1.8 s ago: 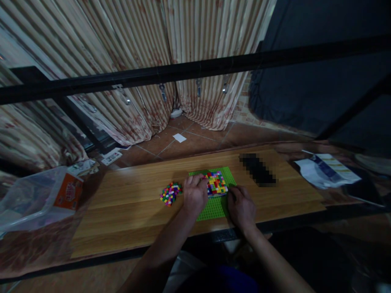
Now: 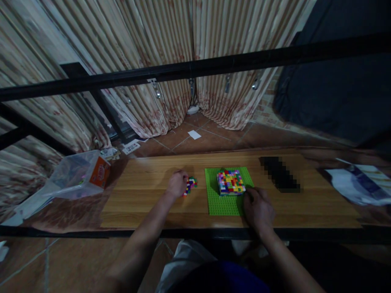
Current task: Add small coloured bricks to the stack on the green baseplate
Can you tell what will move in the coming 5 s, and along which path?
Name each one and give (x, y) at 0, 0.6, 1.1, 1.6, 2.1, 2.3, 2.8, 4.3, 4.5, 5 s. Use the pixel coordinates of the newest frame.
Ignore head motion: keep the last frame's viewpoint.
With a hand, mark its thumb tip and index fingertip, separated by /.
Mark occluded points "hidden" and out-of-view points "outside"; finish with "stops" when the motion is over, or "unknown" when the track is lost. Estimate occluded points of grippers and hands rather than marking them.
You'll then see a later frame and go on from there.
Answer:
small red brick: hidden (202, 178) (221, 175) (223, 175) (220, 172) (220, 173) (220, 173) hidden hidden hidden
left hand: (185, 179)/(189, 180) (204, 177)/(206, 177) (220, 177)/(221, 176) (222, 176)/(221, 176) (218, 177)/(218, 172) (220, 176)/(219, 171) (222, 175)/(220, 172) (176, 195)/(180, 190) stops

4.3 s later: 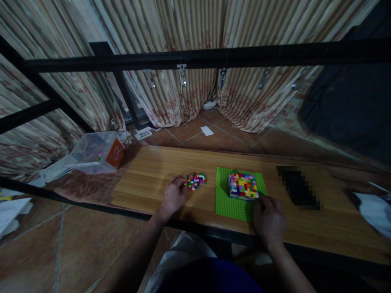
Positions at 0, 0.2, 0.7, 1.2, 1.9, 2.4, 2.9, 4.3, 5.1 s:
left hand: (184, 188)/(189, 184) (184, 187)/(189, 183) (185, 187)/(190, 182) (180, 191)/(188, 185) (188, 181)/(191, 180) (188, 179)/(192, 178) (188, 182)/(191, 180) (190, 176)/(194, 177) (184, 181)/(190, 180)

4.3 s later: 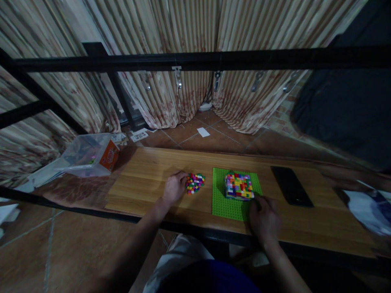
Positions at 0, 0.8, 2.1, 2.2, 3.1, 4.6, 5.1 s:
small coloured brick: hidden hidden hidden (191, 186) (227, 177) hidden hidden
left hand: (186, 178)/(191, 178) (180, 182)/(186, 181) (190, 187)/(194, 185) (190, 184)/(195, 184) (226, 179)/(230, 182) (223, 176)/(225, 167) (229, 175)/(227, 169)

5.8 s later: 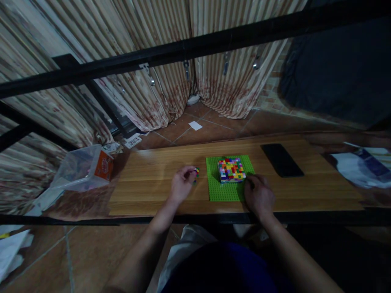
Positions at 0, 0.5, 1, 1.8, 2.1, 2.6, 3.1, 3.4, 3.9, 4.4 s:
small white brick: hidden hidden hidden (197, 184) (210, 178) (221, 166) (225, 165) (225, 166) hidden hidden
left hand: (195, 172)/(197, 169) (185, 189)/(188, 187) (189, 187)/(193, 187) (196, 185)/(199, 187) (209, 179)/(213, 177) (220, 168)/(224, 166) (223, 166)/(226, 166) (222, 167)/(225, 167) (222, 165)/(224, 167) (223, 163)/(219, 162)

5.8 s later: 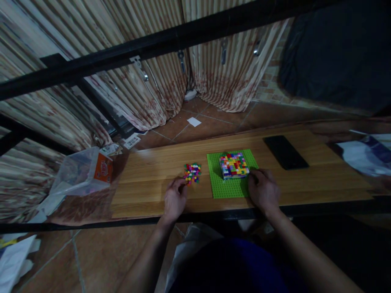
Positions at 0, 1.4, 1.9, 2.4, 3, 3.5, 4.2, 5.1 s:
small orange brick: (186, 183) (223, 161) (223, 161) (224, 157) hidden hidden hidden hidden
left hand: (184, 187)/(187, 183) (222, 164)/(224, 163) (222, 165)/(224, 159) (223, 159)/(219, 154) (224, 159)/(220, 154) (212, 165)/(211, 160) (195, 180)/(201, 179) (203, 181)/(206, 184)

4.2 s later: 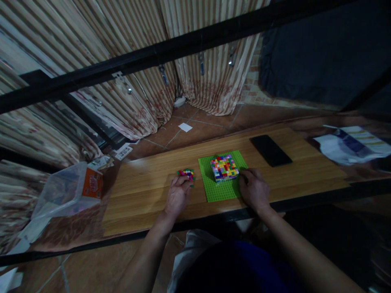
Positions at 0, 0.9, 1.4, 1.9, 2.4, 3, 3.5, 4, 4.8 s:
small magenta brick: hidden hidden hidden (198, 175) (212, 167) (212, 167) (212, 165) stops
left hand: (189, 186)/(195, 185) (197, 186)/(201, 189) (197, 185)/(198, 184) (198, 176)/(201, 175) (210, 169)/(213, 166) (211, 168)/(213, 166) (209, 168)/(214, 165) (214, 167)/(216, 165) (214, 166)/(211, 162)

